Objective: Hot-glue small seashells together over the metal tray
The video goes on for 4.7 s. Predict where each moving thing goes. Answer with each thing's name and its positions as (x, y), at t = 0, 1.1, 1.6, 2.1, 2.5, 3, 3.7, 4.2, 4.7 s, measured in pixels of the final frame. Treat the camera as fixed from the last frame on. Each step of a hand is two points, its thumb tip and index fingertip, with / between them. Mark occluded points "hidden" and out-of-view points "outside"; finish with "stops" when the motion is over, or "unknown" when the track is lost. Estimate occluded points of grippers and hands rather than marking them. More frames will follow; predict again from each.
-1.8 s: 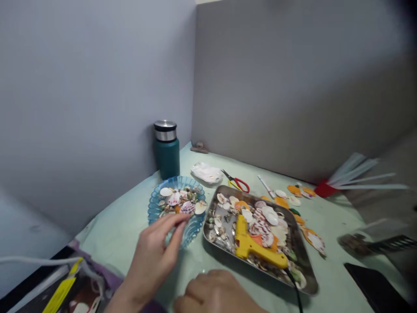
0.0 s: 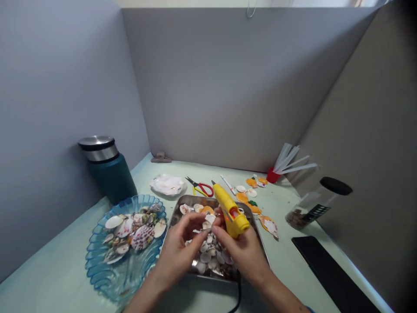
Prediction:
yellow hot glue gun: (229, 211) (230, 214) (229, 214) (230, 237) (220, 243) (224, 237) (234, 226) stops
small greenish seashell cluster: (208, 224) (208, 229) (208, 231) (190, 214) (188, 216) (190, 217) (194, 221) (192, 218) (190, 216)
left hand: (207, 231)/(206, 219) (204, 235)/(208, 226) (205, 236)/(209, 227) (191, 218)/(187, 210) (189, 218)/(184, 211) (191, 220)/(187, 213) (195, 224)/(192, 216) (192, 222)/(189, 215) (190, 219)/(186, 213)
right hand: (214, 225)/(215, 217) (212, 227)/(215, 219) (213, 228)/(214, 220) (216, 247)/(216, 246) (212, 252)/(215, 255) (214, 252)/(213, 250) (227, 247)/(222, 248) (231, 237)/(221, 242) (228, 242)/(220, 246)

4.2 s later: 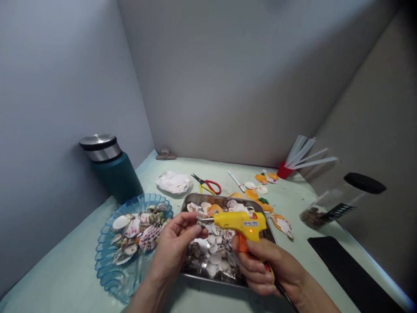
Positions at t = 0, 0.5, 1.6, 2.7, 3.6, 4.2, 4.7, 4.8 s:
yellow hot glue gun: (244, 225) (246, 228) (244, 236) (230, 253) (227, 256) (225, 257) (247, 234) (251, 229)
left hand: (202, 225)/(198, 217) (199, 222)/(195, 214) (199, 224)/(195, 216) (198, 223)/(194, 215) (200, 223)/(195, 214) (194, 219)/(190, 211) (197, 220)/(196, 214) (201, 224)/(201, 218)
right hand: (245, 242)/(235, 248) (243, 249)/(233, 252) (236, 258)/(228, 250) (225, 260)/(225, 260) (227, 267)/(223, 256) (226, 268)/(221, 257) (230, 244)/(231, 242) (231, 241)/(232, 239)

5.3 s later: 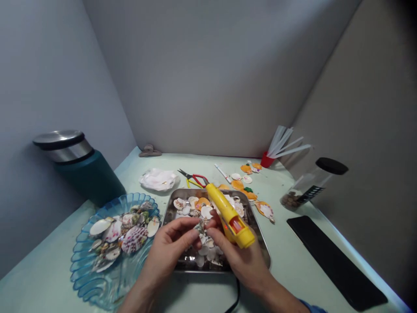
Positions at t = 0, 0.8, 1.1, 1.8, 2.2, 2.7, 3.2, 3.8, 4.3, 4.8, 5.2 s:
yellow hot glue gun: (228, 214) (231, 212) (229, 214) (228, 215) (229, 216) (229, 216) (231, 217) (231, 219) (227, 223) (226, 230) (237, 218)

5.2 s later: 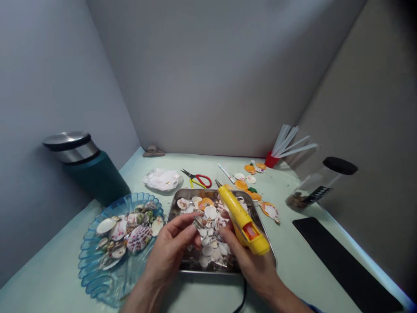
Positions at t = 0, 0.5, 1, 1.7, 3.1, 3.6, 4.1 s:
yellow hot glue gun: (241, 219) (239, 221) (244, 219) (248, 219) (266, 221) (266, 220) (267, 218)
left hand: (197, 226)/(200, 216) (197, 221)/(202, 223) (195, 224)/(193, 218) (100, 239)/(104, 231) (157, 228)/(164, 217) (203, 250)/(207, 251) (200, 257)/(212, 253)
right hand: (222, 228)/(222, 221) (220, 231)/(219, 225) (222, 227)/(224, 218) (224, 230)/(229, 220) (243, 229)/(243, 219) unknown

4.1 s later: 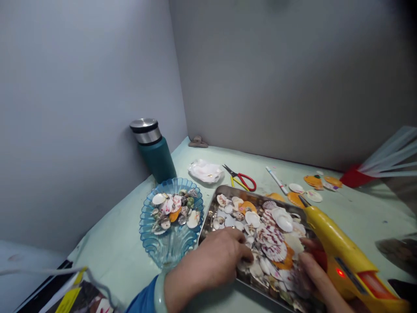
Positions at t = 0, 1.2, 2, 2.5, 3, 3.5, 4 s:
yellow hot glue gun: (345, 258) (330, 254) (329, 253) (324, 253) (288, 267) (286, 269) (290, 264)
purple speckled scallop shell: hidden (238, 251) (231, 248) (227, 246) stops
left hand: (239, 262)/(253, 265) (235, 256)/(233, 249) (253, 252)/(253, 249) (258, 239)/(249, 217) (242, 224)/(242, 206) (241, 221)/(242, 211) (242, 227)/(242, 209)
right hand: (300, 257)/(304, 245) (298, 256)/(297, 244) (298, 255)/(295, 242) (297, 259)/(293, 246) (274, 279)/(270, 268) (271, 280)/(270, 276) (275, 278)/(269, 268)

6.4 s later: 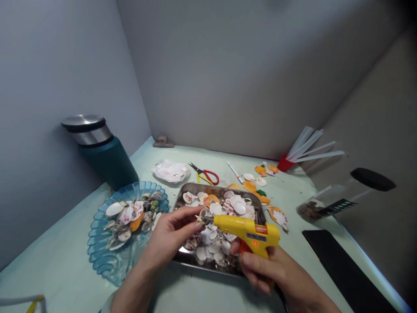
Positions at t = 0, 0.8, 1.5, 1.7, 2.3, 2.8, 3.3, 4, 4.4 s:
yellow hot glue gun: (249, 232) (249, 235) (246, 240) (246, 243) (243, 247) (242, 246) (242, 247) (246, 251) (244, 245)
left hand: (204, 224)/(205, 210) (200, 216)/(199, 207) (200, 218)/(198, 208) (200, 218)/(199, 209) (201, 219)/(200, 209) (202, 220)/(201, 210) (198, 219)/(198, 206) stops
right hand: (240, 255)/(232, 254) (238, 257)/(230, 252) (233, 261)/(228, 252) (232, 262)/(227, 253) (233, 268)/(228, 249) stops

